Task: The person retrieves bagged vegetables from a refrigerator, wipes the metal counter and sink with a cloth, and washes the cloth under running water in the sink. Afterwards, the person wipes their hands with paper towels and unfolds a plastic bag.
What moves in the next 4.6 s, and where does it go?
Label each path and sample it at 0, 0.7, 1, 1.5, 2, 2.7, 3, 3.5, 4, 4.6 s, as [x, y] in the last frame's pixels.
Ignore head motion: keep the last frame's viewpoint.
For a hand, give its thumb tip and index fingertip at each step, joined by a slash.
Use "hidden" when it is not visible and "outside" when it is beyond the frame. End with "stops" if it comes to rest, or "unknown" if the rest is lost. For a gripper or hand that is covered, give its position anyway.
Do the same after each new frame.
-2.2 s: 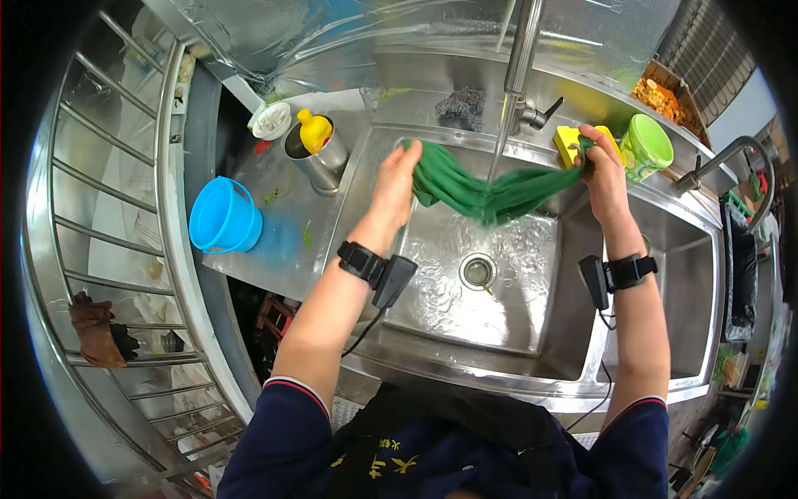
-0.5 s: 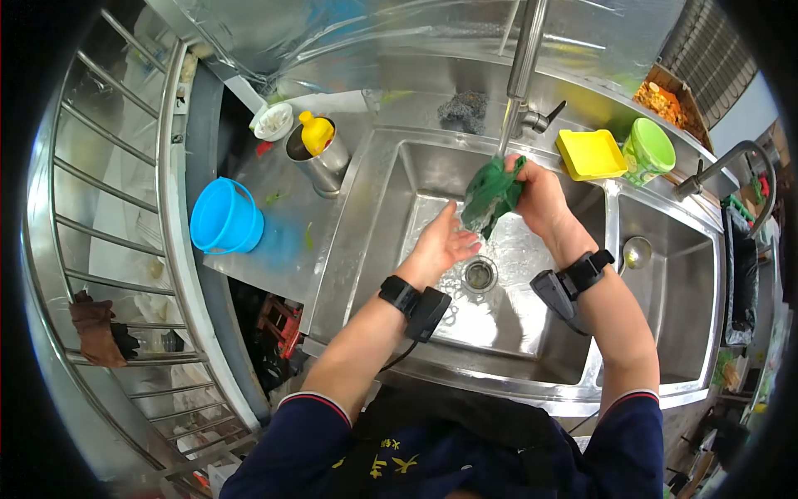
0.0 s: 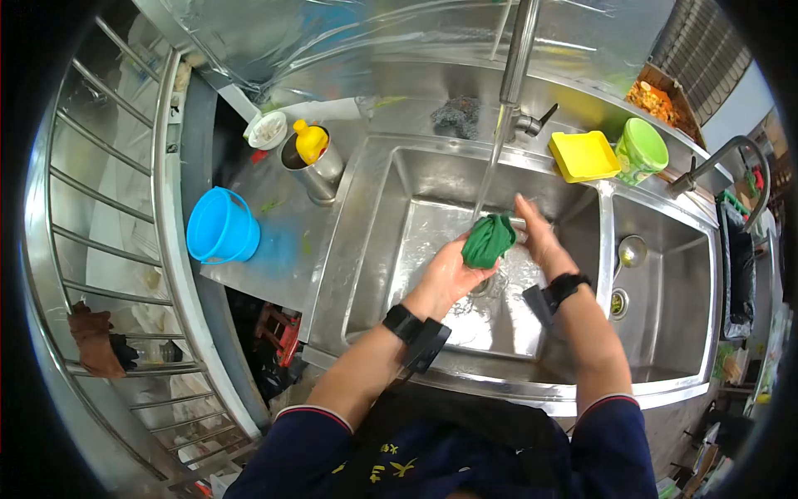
green cloth: [487, 241] [491, 266] [486, 277] [494, 279] [489, 278] [507, 257] [513, 255] [503, 291] [514, 285] [532, 275]
left hand: [474, 232]/[490, 227] [485, 283]/[478, 259] [488, 268]/[497, 281] [476, 283]/[486, 258] [492, 248]/[508, 257] [490, 285]/[489, 267] [514, 258]/[513, 281] [521, 284]/[524, 285] [493, 301]/[516, 268] [511, 245]/[551, 259]
right hand: [520, 195]/[513, 198] [489, 236]/[489, 240] [496, 228]/[484, 225] [492, 242]/[482, 246] [518, 203]/[493, 197] [518, 244]/[511, 247] [563, 202]/[516, 188] [505, 216]/[498, 227] [499, 254]/[491, 257] [565, 241]/[543, 169]

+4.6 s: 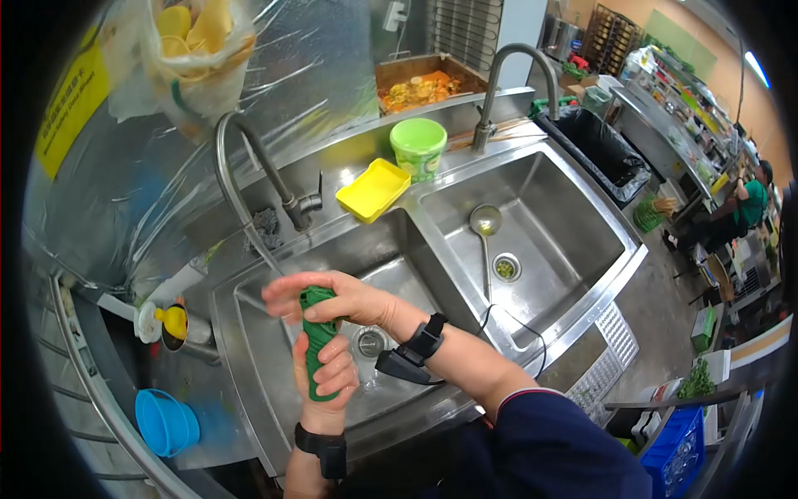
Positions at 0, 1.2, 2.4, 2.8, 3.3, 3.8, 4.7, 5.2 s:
green cloth: [319, 339] [311, 319] [358, 326] [344, 322] [349, 324] [353, 325] [338, 317] [355, 337]
left hand: [297, 328]/[332, 317] [311, 317]/[323, 312] [371, 334]/[361, 322] [324, 323]/[362, 324] [365, 326]/[362, 326] [372, 326]/[367, 317] [362, 332]/[358, 334] [363, 357]/[350, 349]
right hand: [309, 306]/[276, 263] [318, 255]/[298, 258] [357, 284]/[362, 287] [335, 244]/[278, 255] [341, 276]/[340, 279] [360, 269]/[345, 307] [306, 263]/[319, 292] [347, 269]/[353, 275]

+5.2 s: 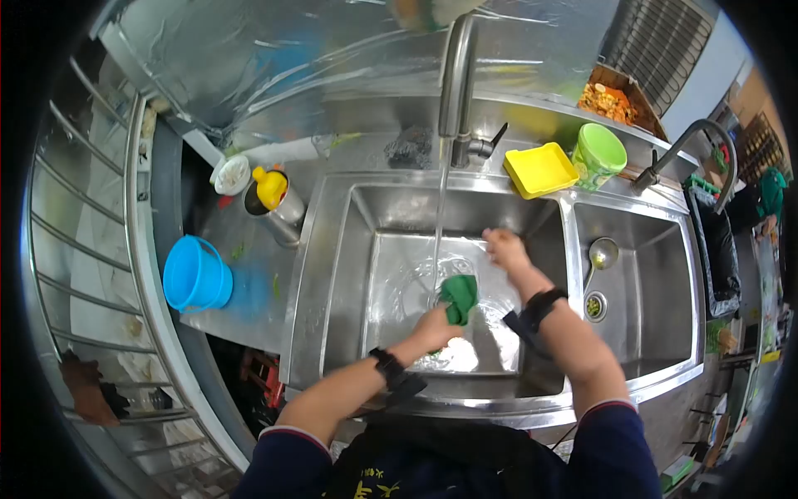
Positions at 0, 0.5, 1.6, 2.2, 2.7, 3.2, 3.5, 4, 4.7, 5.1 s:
green cloth: [459, 298] [449, 346] hidden [700, 460] hidden hidden hidden hidden hidden [758, 382]
left hand: [455, 321]/[447, 307] [447, 364]/[446, 348] unknown
right hand: [487, 230]/[487, 239] [499, 121]/[504, 115] unknown

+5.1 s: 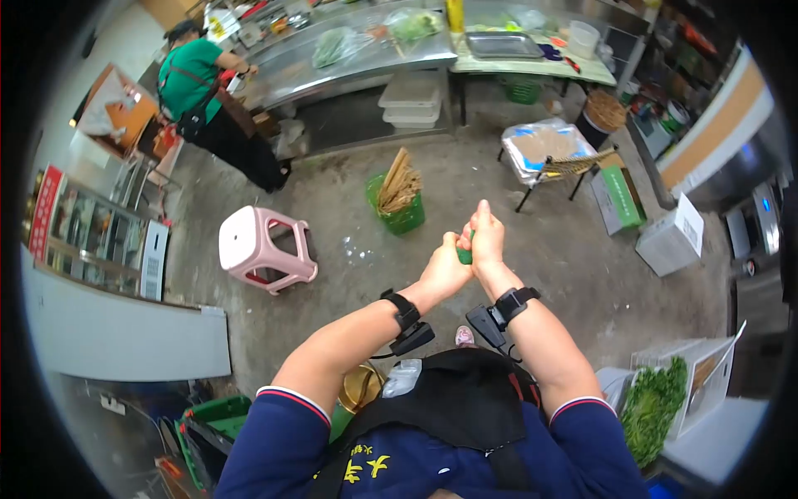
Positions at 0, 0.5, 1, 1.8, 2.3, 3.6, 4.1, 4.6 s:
green cloth: [465, 253] [427, 237] [317, 222] [283, 106] [308, 69] [309, 69] [305, 69] hidden
green container of bamboo skewers: [398, 196] [398, 196] [398, 196] [398, 196] [398, 201] hidden hidden [360, 94]
left hand: [480, 258]/[460, 244] [418, 254]/[409, 237] [298, 226]/[306, 225] [284, 102]/[280, 99] [310, 70]/[306, 68] [310, 71]/[309, 66] [306, 71]/[306, 66] [298, 71]/[298, 67]
right hand: [481, 197]/[472, 221] [448, 222]/[459, 231] [325, 210]/[328, 207] [357, 183]/[350, 188] [378, 207]/[376, 210] [347, 95]/[349, 97] [359, 118]/[359, 123] [410, 193]/[410, 197]

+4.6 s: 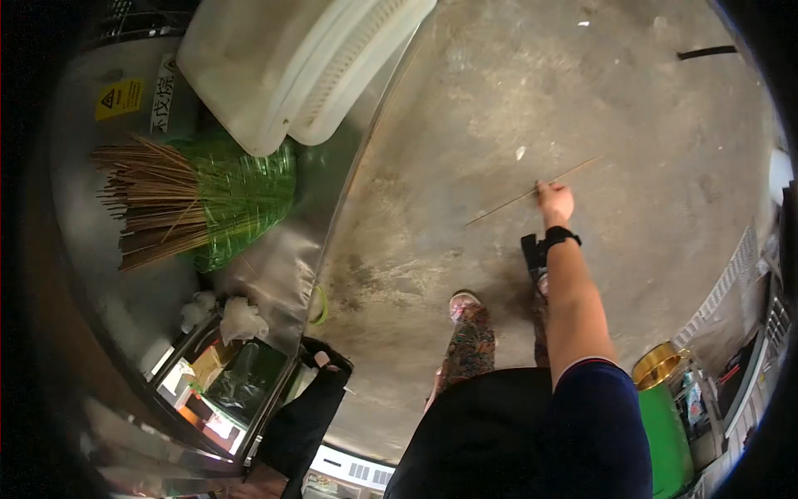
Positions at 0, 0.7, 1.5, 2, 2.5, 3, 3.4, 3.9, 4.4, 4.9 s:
green cloth: hidden hidden hidden hidden [129, 421] [116, 418] outside hidden hidden [153, 460]
loose bamboo skewers: [534, 191] [395, 105] [430, 76] [365, 176] hidden hidden hidden hidden hidden hidden
left hand: [140, 423]/[131, 416] [127, 414]/[119, 408] [132, 433]/[125, 427] [137, 422]/[132, 415] [130, 411]/[123, 409] [123, 421]/[117, 421] outside outside unknown
right hand: [542, 182]/[553, 187] [391, 109]/[396, 107] [416, 87]/[424, 88] [321, 210]/[312, 221] [105, 305]/[94, 287] [143, 311]/[134, 285] outside unknown

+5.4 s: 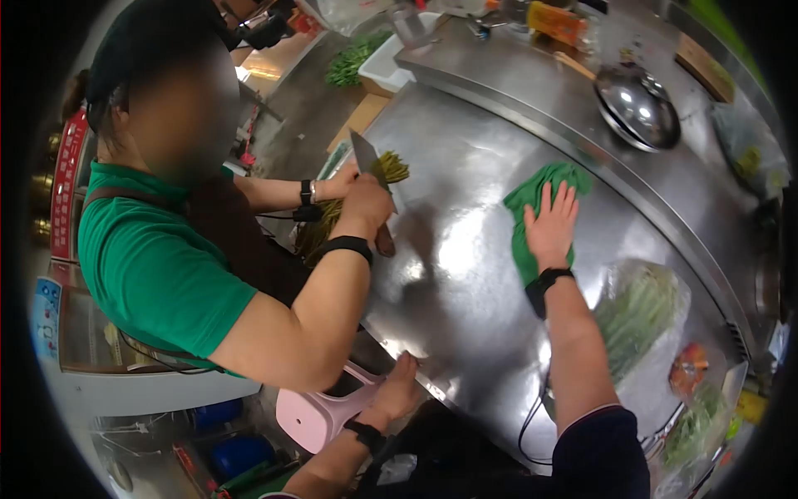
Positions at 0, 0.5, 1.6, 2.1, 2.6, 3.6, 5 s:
green cloth: [544, 212] [437, 278] outside outside [600, 334] hidden hidden
lime green paper towel pack: [735, 422] [735, 422] [735, 422] [735, 422] [735, 422] [734, 422] outside
left hand: [416, 385]/[409, 354] [411, 382]/[413, 353] outside outside [597, 471]/[573, 429] outside unknown
right hand: [530, 203]/[549, 181] [416, 294]/[418, 268] outside outside outside unknown

